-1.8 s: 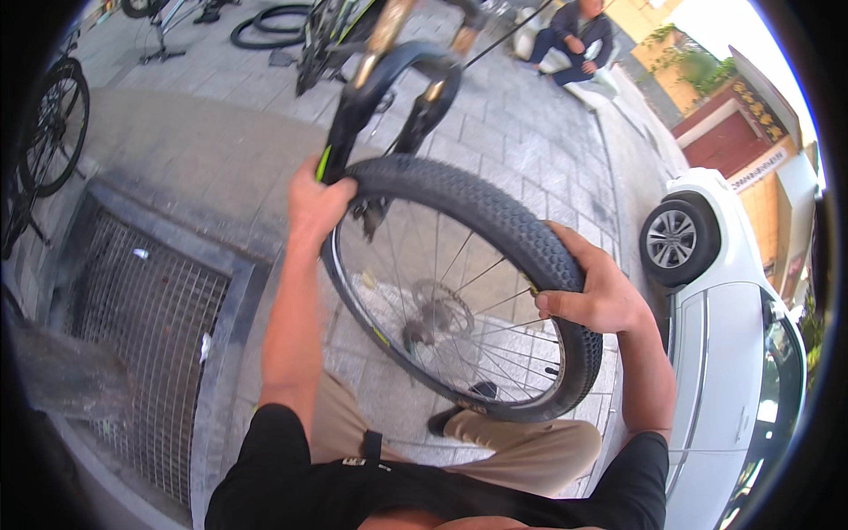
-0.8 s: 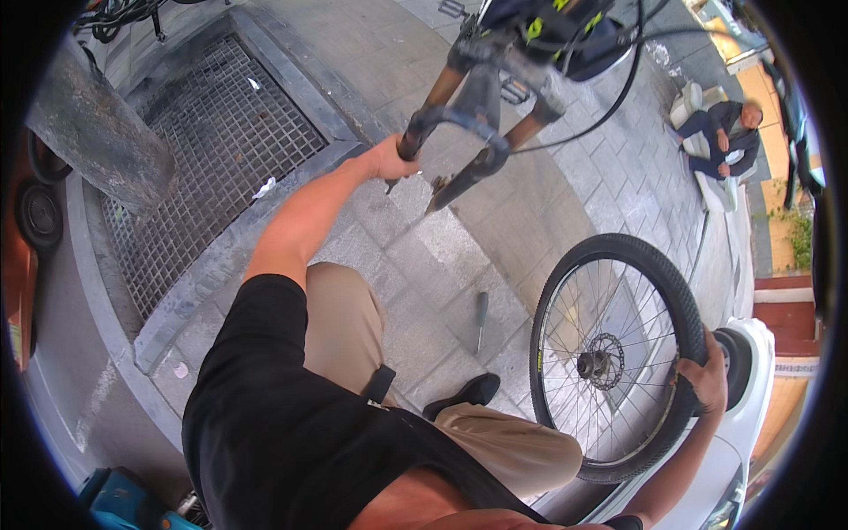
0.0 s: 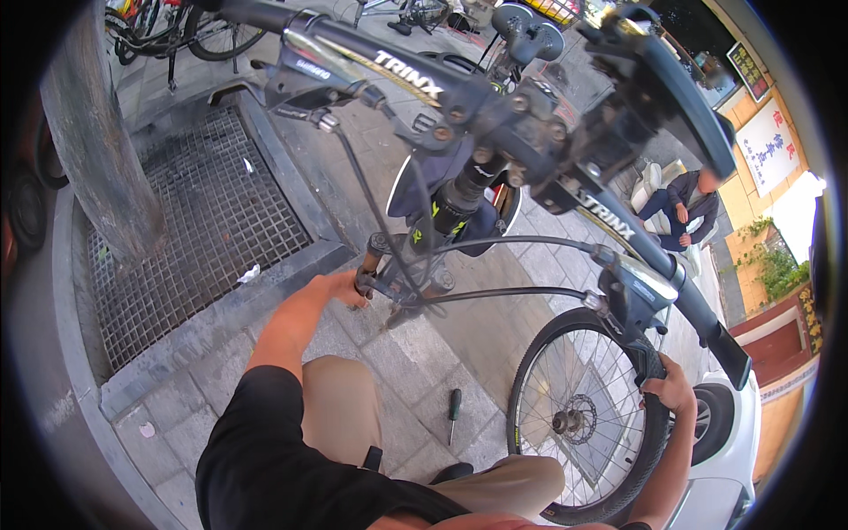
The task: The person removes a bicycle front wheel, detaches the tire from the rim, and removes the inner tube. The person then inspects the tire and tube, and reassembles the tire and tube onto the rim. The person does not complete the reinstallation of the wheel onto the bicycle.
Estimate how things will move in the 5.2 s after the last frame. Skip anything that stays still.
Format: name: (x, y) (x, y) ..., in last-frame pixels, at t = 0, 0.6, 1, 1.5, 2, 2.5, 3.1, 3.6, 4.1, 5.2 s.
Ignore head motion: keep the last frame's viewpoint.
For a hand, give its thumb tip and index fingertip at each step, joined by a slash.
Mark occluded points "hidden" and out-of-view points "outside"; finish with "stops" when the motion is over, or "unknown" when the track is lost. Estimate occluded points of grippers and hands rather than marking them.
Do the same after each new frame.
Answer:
bicycle front wheel with knobby tire: (586, 417) (597, 402) (605, 397) (600, 403) (603, 391) (639, 362) (654, 279) (639, 212) (625, 175) (616, 179)
black and green bicycle with rear basket: (464, 185) (464, 158) (508, 141) (500, 113) (525, 119) (525, 127) (497, 134) (494, 121) (508, 105) (519, 98)
left hand: (366, 309)/(370, 297) (301, 281)/(302, 269) (242, 72)/(241, 99) (286, 146)/(254, 165) (294, 235)/(267, 239) (303, 256)/(277, 247) (264, 313)/(251, 289) (310, 307)/(275, 289) (394, 289)/(337, 294) (476, 264)/(409, 271)
right hand: (645, 390)/(648, 364) (636, 349)/(632, 332) (623, 361)/(624, 338) (611, 394)/(619, 369) (612, 378)/(616, 356) (662, 365)/(660, 353) (669, 275)/(666, 272) (667, 229)/(668, 228) (651, 202)/(650, 206) (650, 183)/(646, 182)

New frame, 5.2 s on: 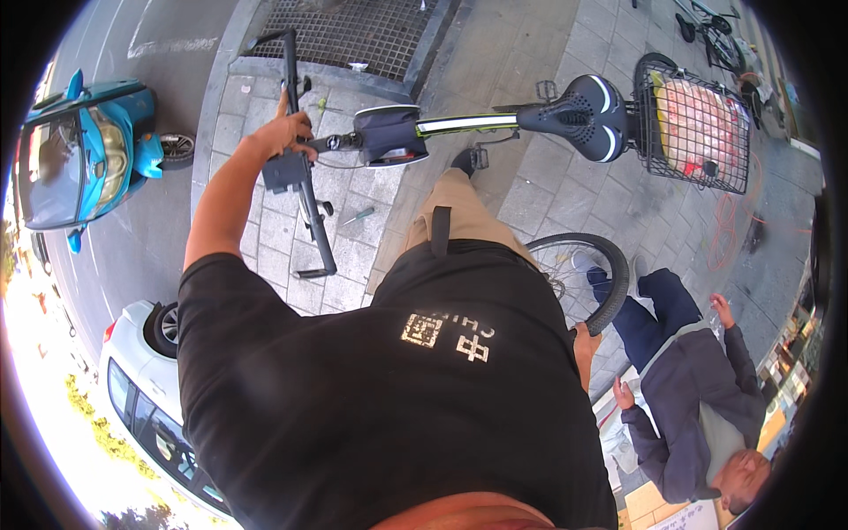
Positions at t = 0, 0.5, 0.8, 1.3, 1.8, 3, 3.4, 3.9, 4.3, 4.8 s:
bicycle front wheel with knobby tire: (575, 282) (525, 310) (484, 328) (424, 330) (377, 333) (358, 312) (360, 316) (355, 326) (356, 326) (355, 351)
black and green bicycle with rear basket: (464, 129) (471, 121) (481, 120) stops
left hand: (313, 158)/(307, 142) (300, 133)/(309, 129) (318, 122)/(325, 113) (283, 117)/(288, 108) (253, 238)/(255, 227) (215, 212)/(217, 204) (219, 226)/(220, 217) (260, 247)/(261, 232) (293, 278)/(300, 261) (371, 323)/(383, 309)
right hand: (577, 322)/(589, 322) (537, 345)/(553, 343) (497, 358)/(515, 355) (430, 365)/(449, 365) (374, 352)/(394, 356) (352, 334)/(366, 345) (356, 337)/(369, 347) (344, 338)/(356, 346) (345, 339)/(357, 347) (334, 364)/(342, 373)

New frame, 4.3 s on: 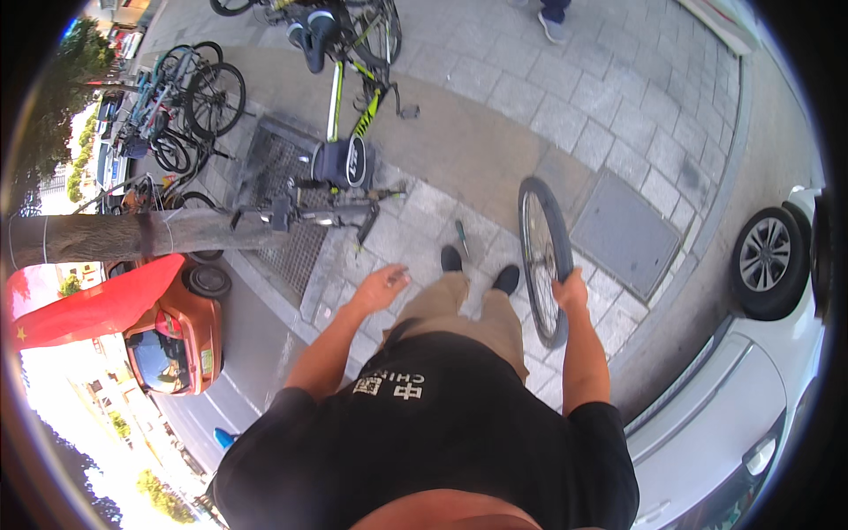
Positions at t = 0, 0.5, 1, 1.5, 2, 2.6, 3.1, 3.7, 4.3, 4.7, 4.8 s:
bicycle front wheel with knobby tire: (543, 261) (582, 280) (610, 208) (610, 67) outside outside outside outside outside outside outside
left hand: (408, 279)/(404, 269) (458, 196)/(459, 186) (401, 104)/(403, 113) (415, 57)/(415, 72) outside/(403, 3) outside outside outside outside outside outside
right hand: (555, 281)/(573, 272) (587, 312)/(608, 310) (621, 235)/(637, 236) (634, 89)/(652, 92) outside outside outside outside outside outside outside

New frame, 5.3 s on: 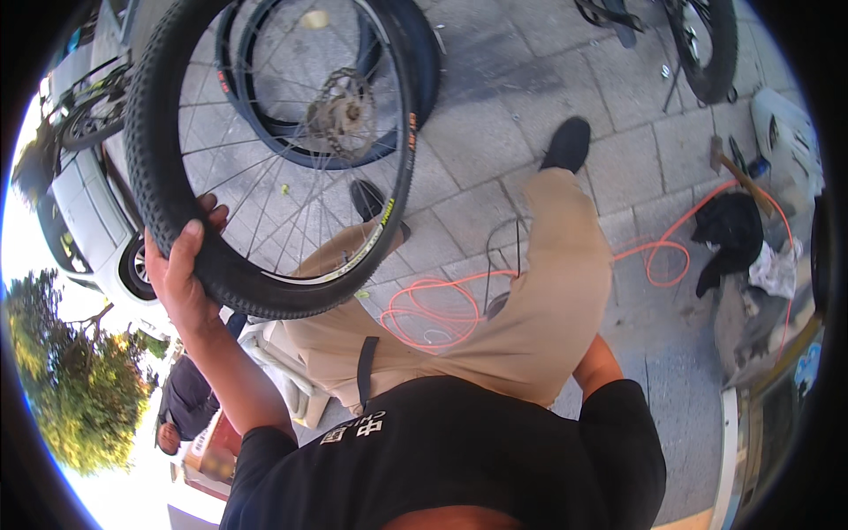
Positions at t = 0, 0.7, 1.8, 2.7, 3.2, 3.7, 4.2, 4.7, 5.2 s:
bicycle front wheel with knobby tire: (281, 139) (309, 254) (314, 214) (387, 231) (362, 231) (357, 227) (374, 217) stops
small round wire-frame stool: (504, 276) (487, 222) (479, 254) stops
left hand: (190, 227)/(183, 200) (260, 266)/(230, 238) (223, 233)/(194, 210) (319, 141)/(273, 111) (384, 293)/(331, 270) (386, 292)/(334, 265) (394, 290)/(355, 274) (397, 289)/(354, 268) (393, 292)/(349, 275)
right hand: (549, 303)/(556, 302) (618, 177)/(619, 178) (467, 221)/(464, 208) (430, 287)/(402, 244) (379, 294)/(332, 264) (368, 209)/(376, 224) (389, 175)/(390, 197) (388, 184)/(389, 204) (387, 176)/(393, 198)

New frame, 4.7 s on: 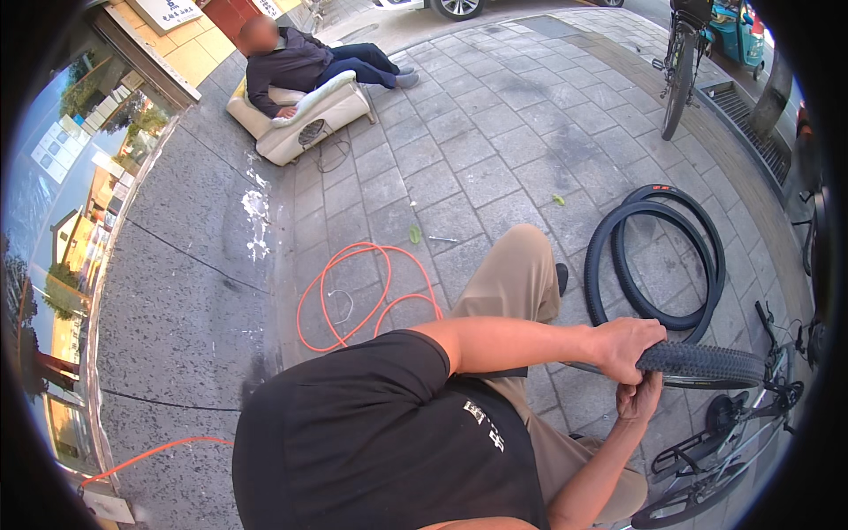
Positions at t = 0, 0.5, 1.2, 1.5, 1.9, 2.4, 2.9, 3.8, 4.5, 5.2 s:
bicycle front wheel with knobby tire: (676, 364) (677, 363) (676, 362) (685, 347) (679, 367) (686, 365) (689, 368) (687, 369) (686, 341) (692, 323)
left hand: (634, 375)/(655, 345) (636, 372)/(656, 343) (637, 373)/(656, 345) (635, 354)/(652, 328) (639, 350)/(656, 329) (646, 349)/(661, 325) (651, 352)/(666, 332) (651, 353)/(667, 323) (663, 321)/(679, 291) (693, 312)/(697, 260)
right hand: (658, 360)/(643, 357) (658, 359)/(644, 360) (660, 362)/(649, 356) (652, 346)/(644, 343) (651, 340)/(638, 344) (661, 339)/(652, 336) (662, 344)/(655, 340) (665, 348)/(658, 340) (545, 403)/(544, 403) (597, 517)/(588, 518)

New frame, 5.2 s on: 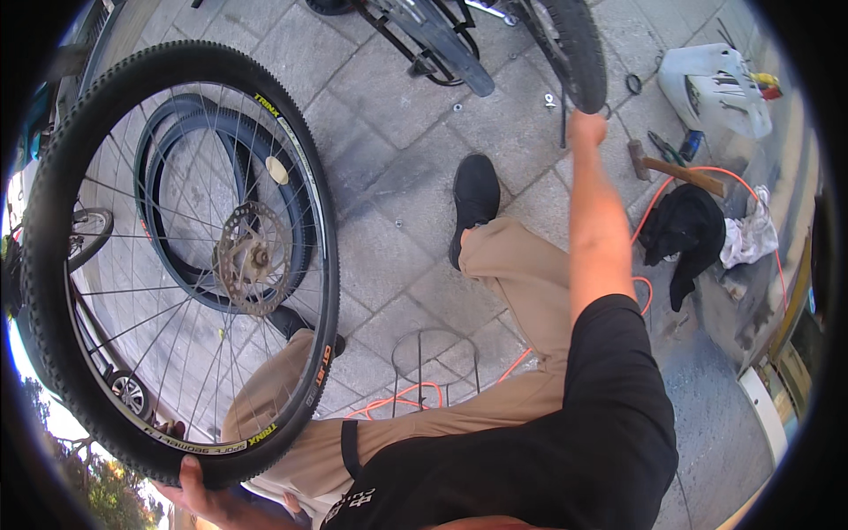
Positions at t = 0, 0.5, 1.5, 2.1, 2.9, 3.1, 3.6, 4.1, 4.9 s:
bicycle front wheel with knobby tire: (186, 262) (175, 275) (208, 374) (213, 382) stops
small metal valve tool: hidden hidden (227, 382) (225, 396) stops
left hand: (183, 470)/(146, 431) (182, 470)/(141, 435) (233, 442)/(204, 425) (237, 449)/(213, 438) stops
right hand: (570, 106)/(572, 119) (583, 107)/(584, 112) (227, 384)/(228, 376) (218, 384)/(231, 389) stops

